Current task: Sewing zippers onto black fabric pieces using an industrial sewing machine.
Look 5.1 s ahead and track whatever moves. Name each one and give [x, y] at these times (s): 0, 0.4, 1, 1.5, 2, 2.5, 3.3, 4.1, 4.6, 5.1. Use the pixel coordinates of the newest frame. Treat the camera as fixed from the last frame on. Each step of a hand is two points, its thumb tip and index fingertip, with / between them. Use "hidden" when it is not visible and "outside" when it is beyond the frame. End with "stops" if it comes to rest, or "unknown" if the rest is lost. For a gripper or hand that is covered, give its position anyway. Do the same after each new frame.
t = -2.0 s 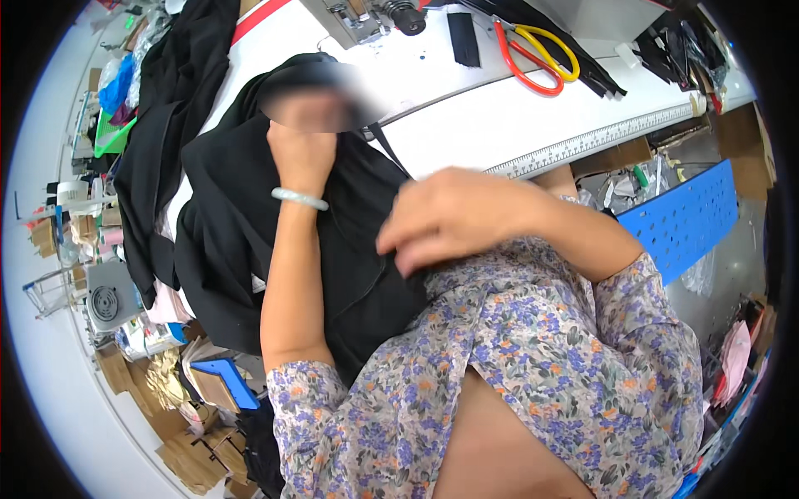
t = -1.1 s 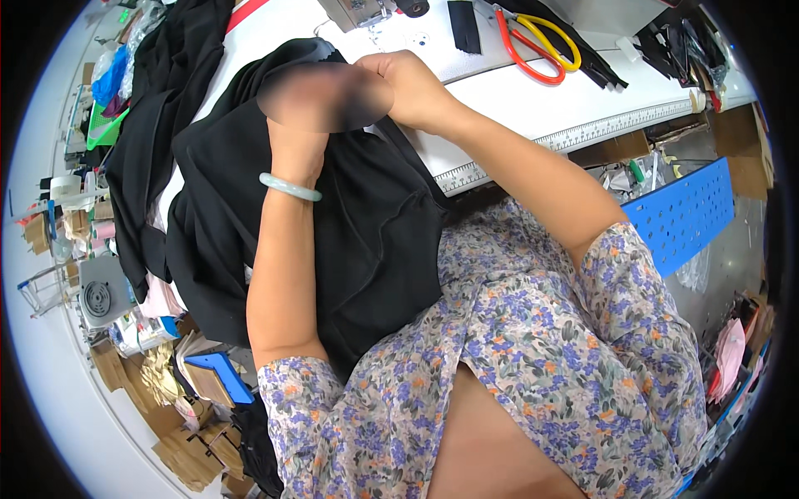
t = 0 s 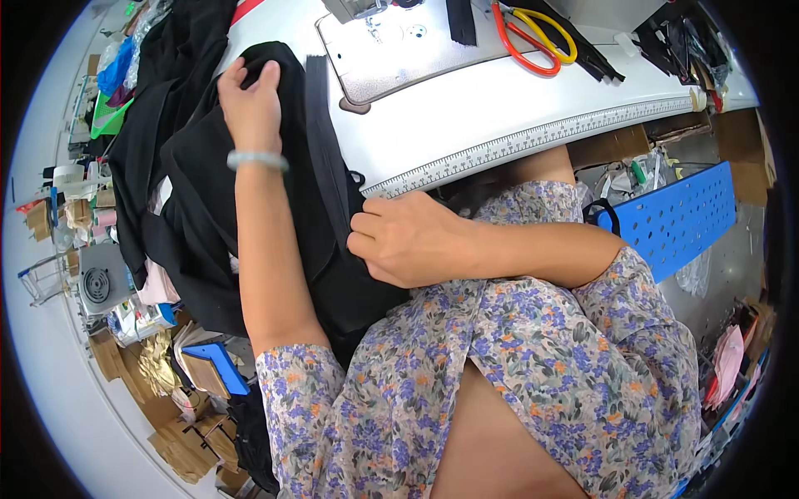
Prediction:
black garment with zipper: [293, 200] [277, 168] [269, 184] [264, 198] [258, 213] [260, 213] [261, 214] [280, 214] [268, 221] [258, 216]
white tailor's chalk: [627, 44] [627, 44] [639, 48] [644, 50] [305, 183] [282, 209] [288, 141] [533, 57] [618, 55] [618, 55]
left hand: [272, 64]/[250, 59] [346, 205]/[329, 165] [337, 192]/[336, 196] [334, 195]/[340, 192] [326, 191]/[337, 189] [331, 192]/[339, 185] [335, 195]/[343, 186] [338, 260]/[333, 246] [346, 264]/[336, 241] [342, 260]/[334, 238]
right hand: [378, 251]/[381, 243] [366, 266]/[363, 257] [624, 46]/[641, 42] [636, 49]/[649, 49] [352, 163]/[353, 151] [330, 190]/[327, 177] [363, 105]/[366, 94] [599, 29]/[607, 24] [362, 269]/[361, 252] [356, 258]/[355, 254]

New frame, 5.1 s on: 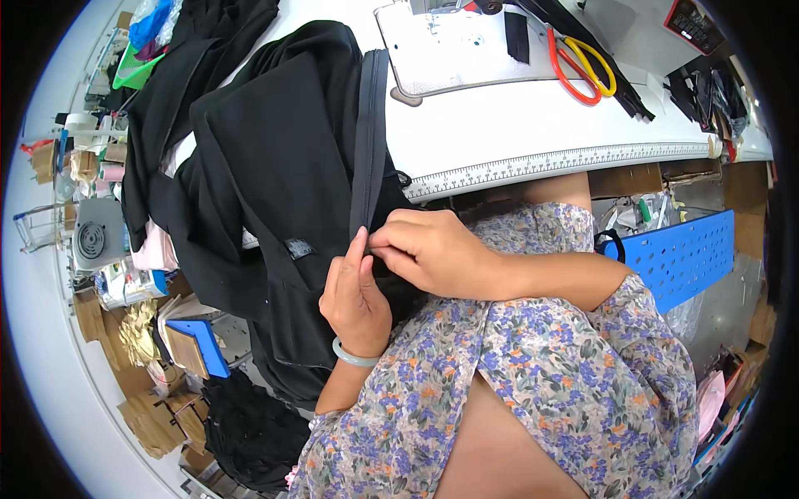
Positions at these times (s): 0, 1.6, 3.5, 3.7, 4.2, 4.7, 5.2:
black garment with zipper: [285, 193] [341, 263] [348, 262] [338, 261] [343, 269] [333, 272] [355, 275]
left hand: [367, 252]/[362, 228] [327, 358]/[301, 352] [285, 362]/[267, 353] [288, 362]/[278, 353] [272, 358]/[347, 372] [269, 342]/[292, 340] [267, 360]/[285, 331]
right hand: [383, 252]/[381, 248] [296, 96]/[295, 89] [298, 334]/[272, 308] [283, 333]/[260, 318] [322, 361]/[306, 349] [343, 389]/[345, 353] [367, 392]/[346, 371]

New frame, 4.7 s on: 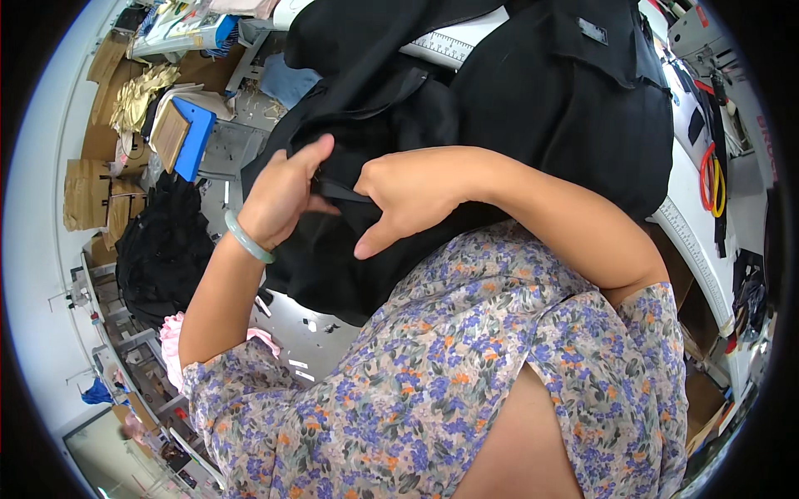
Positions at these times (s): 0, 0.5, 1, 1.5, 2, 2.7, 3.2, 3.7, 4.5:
black garment with zipper: [474, 125] [469, 153] [466, 156] [516, 98] [548, 40] [514, 75] [539, 76] [542, 79] [548, 69]
left hand: [324, 136]/[340, 159] [291, 159]/[341, 144] [336, 191]/[352, 171] [374, 95]/[358, 90] [619, 105]/[617, 88] [601, 22]/[600, 18] [622, 16]/[621, 20] [625, 12]/[625, 17] [608, 27]/[609, 11]
right hand: [370, 248]/[401, 211] [373, 275]/[374, 234] [378, 264]/[381, 237] [481, 93]/[492, 58] [595, 139]/[622, 130] [621, 173]/[615, 176] [626, 39]/[620, 19] [632, 46]/[627, 35] [611, 415]/[588, 397]

